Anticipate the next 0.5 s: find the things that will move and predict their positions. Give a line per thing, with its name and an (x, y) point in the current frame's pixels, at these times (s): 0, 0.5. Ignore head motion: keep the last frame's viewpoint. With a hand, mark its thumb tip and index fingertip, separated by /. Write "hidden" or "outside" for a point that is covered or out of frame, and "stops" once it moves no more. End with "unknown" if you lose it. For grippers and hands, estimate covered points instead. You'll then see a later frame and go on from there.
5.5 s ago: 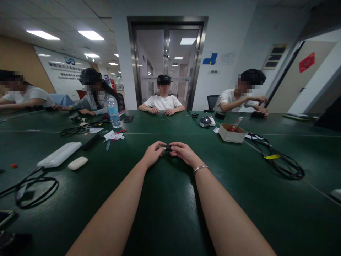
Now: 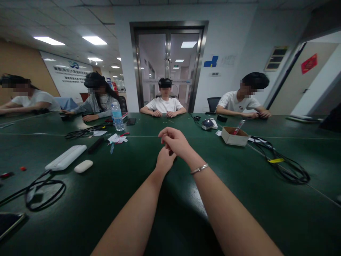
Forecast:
right hand: (165, 140)/(160, 139) (174, 155)/(169, 148)

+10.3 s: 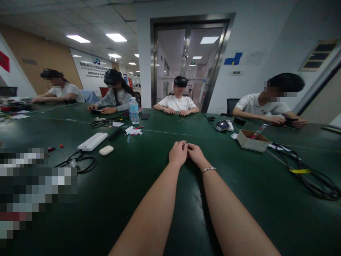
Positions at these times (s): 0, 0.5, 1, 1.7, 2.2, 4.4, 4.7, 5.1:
right hand: (182, 147)/(182, 148) (183, 150)/(179, 144) (183, 147)/(184, 146) (187, 143)/(187, 143) (188, 140)/(191, 147) (187, 143)/(187, 143) (187, 143)/(187, 142) unknown

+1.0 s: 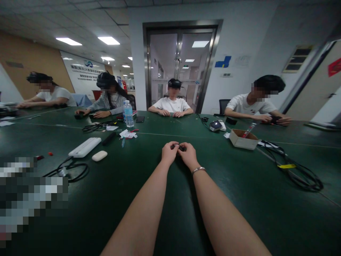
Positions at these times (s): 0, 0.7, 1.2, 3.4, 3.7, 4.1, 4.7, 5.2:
right hand: (178, 149)/(179, 148) (181, 145)/(181, 145) (182, 142)/(185, 149) (181, 145)/(181, 145) (181, 145)/(181, 145) unknown

